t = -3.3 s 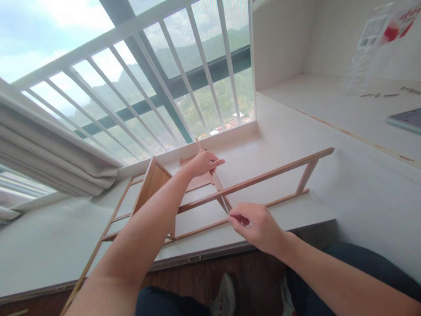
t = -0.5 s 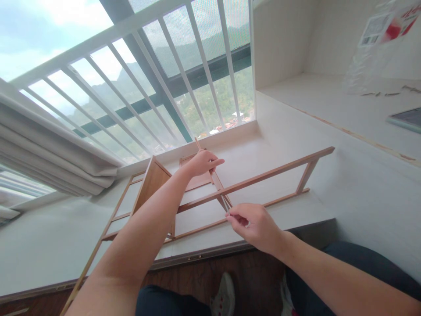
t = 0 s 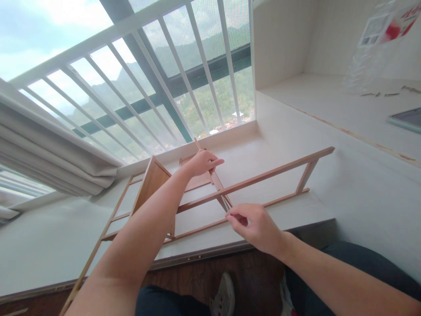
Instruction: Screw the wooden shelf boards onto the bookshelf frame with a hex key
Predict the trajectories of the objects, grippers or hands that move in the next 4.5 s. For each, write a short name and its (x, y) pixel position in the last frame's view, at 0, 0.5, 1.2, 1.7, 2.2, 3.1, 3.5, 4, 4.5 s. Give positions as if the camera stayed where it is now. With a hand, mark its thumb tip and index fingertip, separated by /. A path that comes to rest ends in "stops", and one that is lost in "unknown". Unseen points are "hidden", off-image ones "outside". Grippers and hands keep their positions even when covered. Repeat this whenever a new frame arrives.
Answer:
right hand: (230, 219)/(230, 223) (229, 218)/(228, 223) (227, 225)/(225, 228) (226, 222)/(226, 225) (230, 222)/(235, 229) (229, 222)/(236, 230) (229, 220)/(237, 228) (232, 218)/(235, 219) (231, 217)/(237, 222)

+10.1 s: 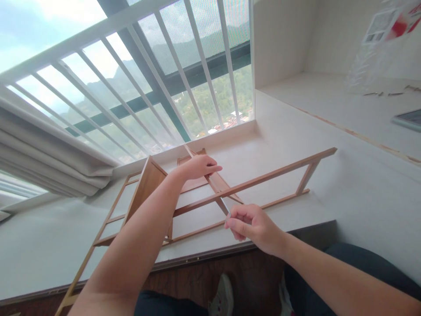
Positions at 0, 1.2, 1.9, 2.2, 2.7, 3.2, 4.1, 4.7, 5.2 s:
right hand: (227, 224)/(229, 232) (229, 213)/(230, 226) (230, 212)/(222, 221) (229, 215)/(226, 225) (226, 224)/(223, 237) (225, 227)/(229, 235) (229, 225)/(228, 233) (230, 224)/(234, 234) (228, 220)/(232, 230)

